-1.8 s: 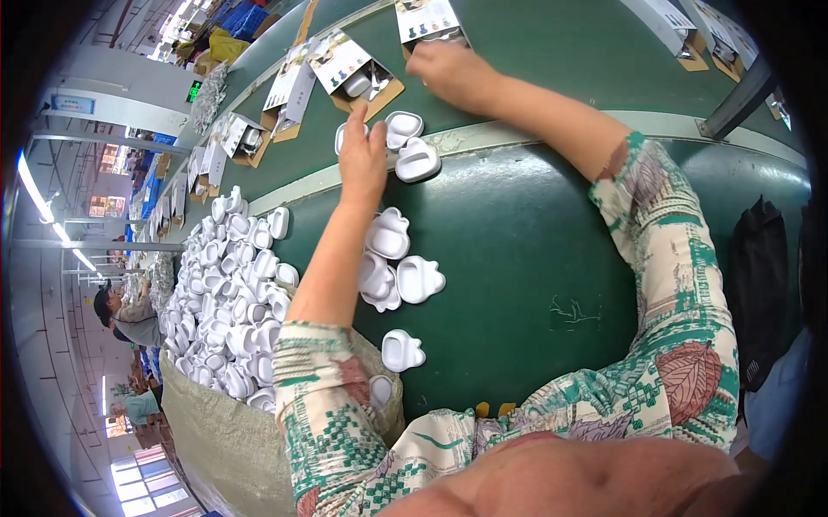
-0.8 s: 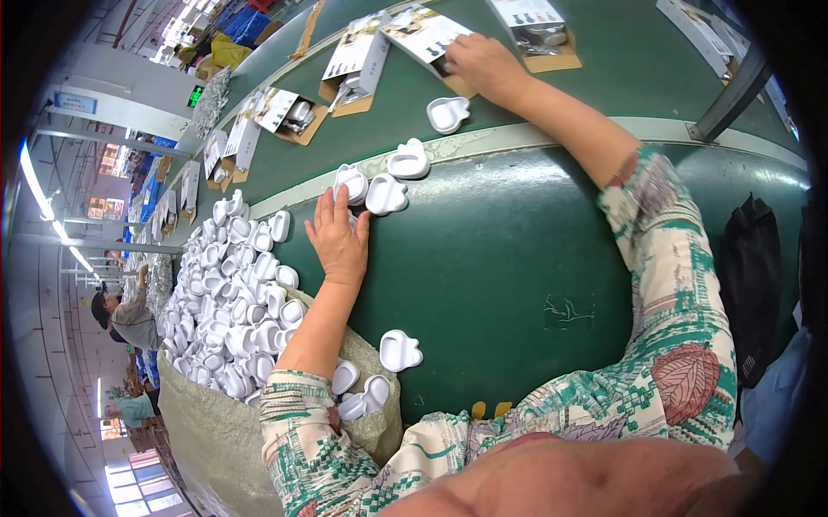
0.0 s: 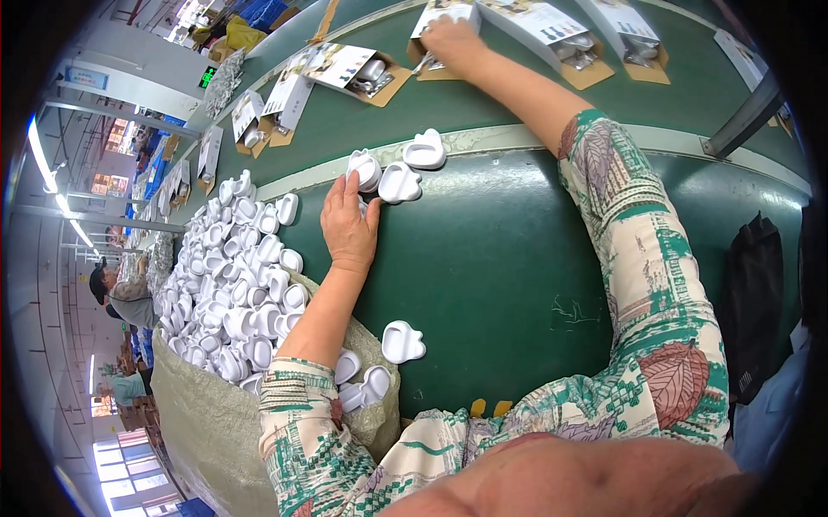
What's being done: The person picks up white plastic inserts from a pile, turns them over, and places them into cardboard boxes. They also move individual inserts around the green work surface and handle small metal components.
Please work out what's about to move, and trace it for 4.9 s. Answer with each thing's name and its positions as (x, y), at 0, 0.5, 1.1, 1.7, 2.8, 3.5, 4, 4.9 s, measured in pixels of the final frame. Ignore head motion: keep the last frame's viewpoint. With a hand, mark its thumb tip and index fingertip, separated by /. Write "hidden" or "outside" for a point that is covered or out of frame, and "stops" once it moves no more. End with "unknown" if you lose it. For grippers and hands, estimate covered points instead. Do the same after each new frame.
white plastic insert: (399, 184) (399, 184) (399, 184) (406, 158) hidden hidden hidden hidden
white plastic insert: (364, 169) (364, 169) (364, 169) (364, 169) (409, 139) hidden hidden hidden
white plastic insert: hidden hidden hidden hidden (391, 180) (389, 184) (403, 107) hidden
left hand: (374, 203)/(353, 172) (373, 203)/(352, 174) (376, 206)/(355, 176) (382, 209)/(360, 179) (397, 210)/(376, 177) (396, 212)/(383, 190) (403, 212)/(387, 190) (371, 190)/(369, 172)
right hand: (435, 46)/(431, 41) (436, 147)/(432, 143) (442, 89)/(435, 81) (415, 166)/(415, 157) (431, 147)/(428, 142) (407, 182)/(403, 176) (414, 124)/(409, 119) (410, 219)/(394, 204)

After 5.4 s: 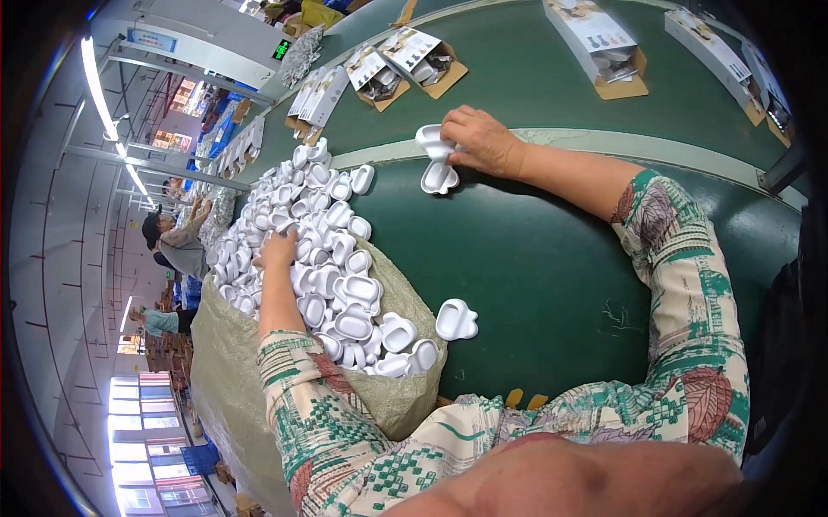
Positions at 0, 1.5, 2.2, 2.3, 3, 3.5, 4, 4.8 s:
white plastic insert: hidden (535, 108) (535, 108) (535, 108) (546, 93) (559, 76) (572, 61) (572, 61)
white plastic insert: hidden (468, 143) (468, 143) (468, 143) (468, 143) (468, 143) (465, 133) (441, 147)
left hand: (294, 227)/(273, 232) (464, 212)/(444, 175) (455, 203)/(441, 174) stops
right hand: (451, 163)/(445, 141) (527, 63)/(529, 52) (558, 56)/(558, 50) (569, 49)/(567, 44) (557, 105)/(554, 100) (516, 62)/(514, 56) (480, 142)/(477, 139) (457, 154)/(448, 149)

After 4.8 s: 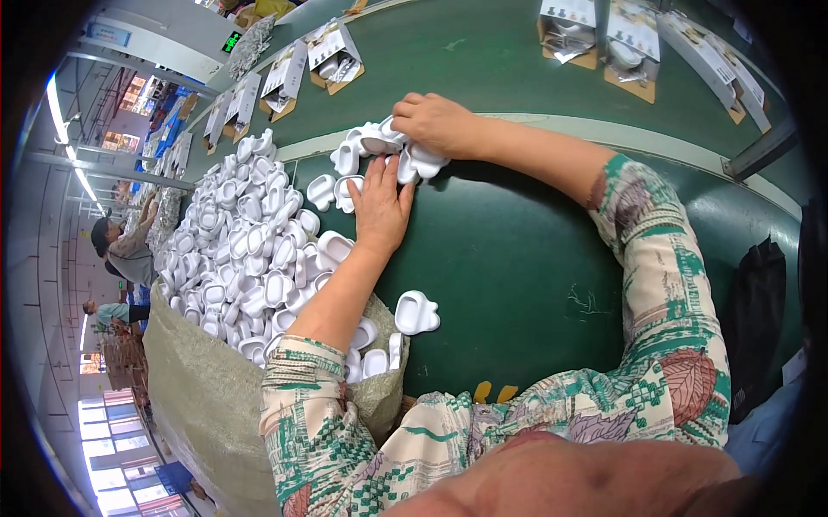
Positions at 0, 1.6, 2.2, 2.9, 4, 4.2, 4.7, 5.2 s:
white plastic insert: (393, 128) (454, 41) hidden hidden hidden hidden hidden hidden
white plastic insert: (374, 137) (374, 137) (411, 66) hidden hidden hidden hidden hidden
white plastic insert: (406, 165) (406, 165) (406, 165) (406, 165) (406, 165) (406, 174) (416, 141) (414, 134)
right hand: (411, 135)/(402, 129) (428, 76)/(420, 73) (428, 80)/(422, 76) (445, 120)/(447, 109) (439, 84)/(435, 72) (426, 182)/(421, 168) (428, 158)/(426, 148) (423, 153)/(424, 143)

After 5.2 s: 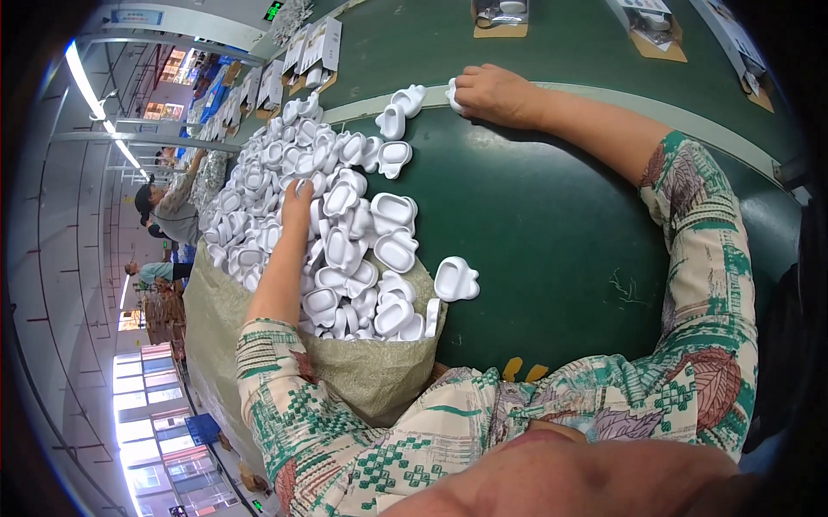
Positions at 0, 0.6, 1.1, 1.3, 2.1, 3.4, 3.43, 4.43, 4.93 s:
white plastic insert: (408, 100) (408, 100) (408, 100) (462, 66) (493, 62) (583, 27) (583, 27) hidden hidden
white plastic insert: (455, 279) (455, 279) (481, 323) (481, 312) (455, 286) (530, 244) stops
white plastic insert: hidden hidden hidden hidden hidden (487, 112) (487, 112) (502, 74) hidden
left hand: (313, 181)/(300, 180) (423, 133)/(409, 113) (473, 345)/(499, 295) (483, 368)/(526, 349) (460, 363)/(504, 328) (473, 200)/(477, 186) (473, 201)/(476, 187) (466, 191)/(473, 182) (466, 189)/(473, 178)
right hand: (467, 114)/(468, 104) (549, 18)/(550, 14) (513, 37)/(503, 32) (494, 63)/(475, 55) (511, 58)/(511, 58) (484, 79)/(480, 75) (485, 77)/(482, 72) (523, 82)/(522, 76) (585, 12)/(585, 8)

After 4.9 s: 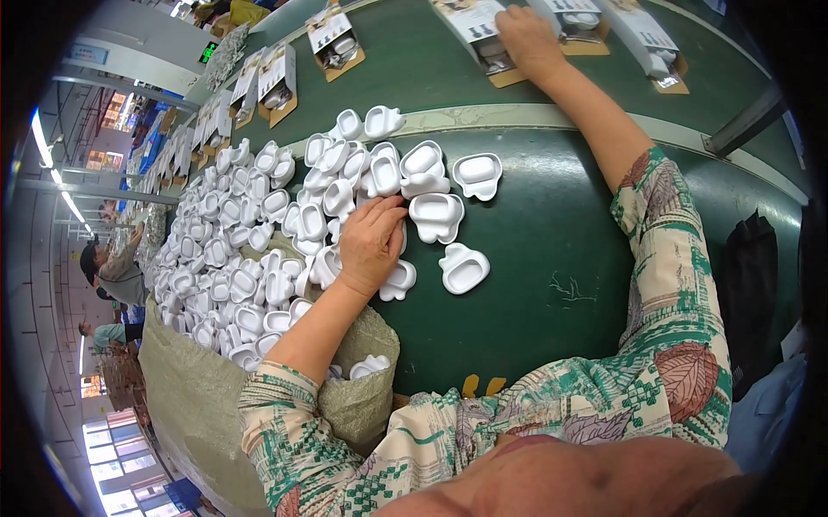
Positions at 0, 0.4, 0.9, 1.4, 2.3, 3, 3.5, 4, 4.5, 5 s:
white plastic insert: (382, 121) (370, 127) (376, 127) (444, 17) (538, 16) (538, 16) (538, 16) hidden hidden hidden
white plastic insert: (422, 160) (422, 160) (422, 160) (422, 160) (422, 160) (422, 160) (425, 115) (526, 25) hidden hidden
white plastic insert: hidden hidden hidden (381, 176) (384, 140) (391, 134) (419, 154) (447, 55) (504, 44) (504, 44)
white plastic insert: hidden hidden hidden hidden (448, 160) (448, 160) (448, 160) (448, 160) (448, 160) (468, 101)
white plastic insert: (397, 279) (397, 279) (397, 279) (397, 279) (413, 238) stops
right hand: (503, 33)/(502, 28) (394, 137)/(387, 129) (391, 140)/(383, 129) (447, 26)/(443, 10) (506, 124)/(490, 125) (554, 34)/(550, 28) (445, 138)/(436, 129) (536, 35)/(536, 34) (521, 49)/(517, 36) (480, 123)/(479, 109)

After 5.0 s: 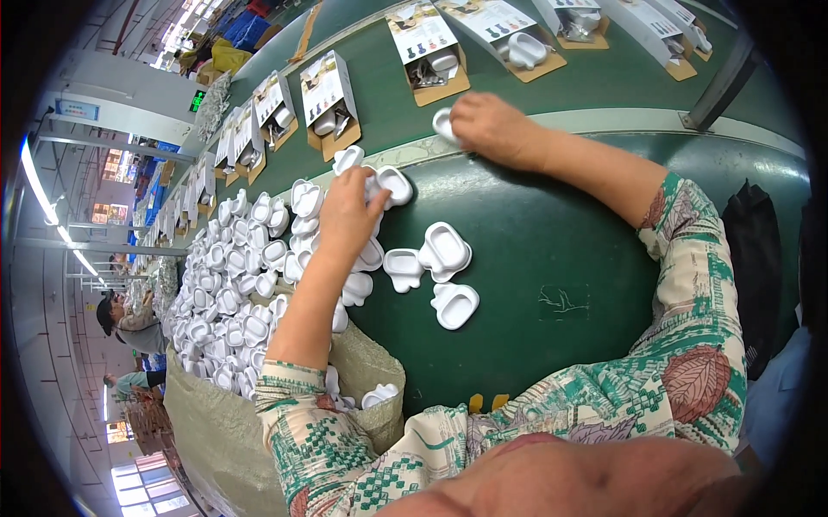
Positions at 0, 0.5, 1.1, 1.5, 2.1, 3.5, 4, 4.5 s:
white plastic insert: (393, 185) (421, 174) (451, 73) (467, 71) hidden hidden hidden hidden
white plastic insert: (445, 249) (445, 249) (446, 269) (433, 251) (428, 112) hidden hidden hidden
white plastic insert: hidden hidden hidden hidden (433, 242) (418, 179) (456, 57) hidden
white plastic insert: hidden hidden hidden hidden (375, 164) (362, 159) (391, 88) hidden
left hand: (385, 193)/(371, 175) (411, 200)/(414, 188) (442, 81)/(440, 78) (428, 98)/(425, 92) (377, 186)/(378, 182) (354, 180)/(353, 171) (379, 100)/(382, 96) (363, 115)/(353, 113)
right hand: (464, 145)/(460, 130) (473, 78)/(465, 72) (464, 281)/(448, 255) (460, 257)/(448, 249) (448, 128)/(445, 115) (442, 196)/(432, 190) (464, 62)/(459, 57) (447, 73)/(441, 68)

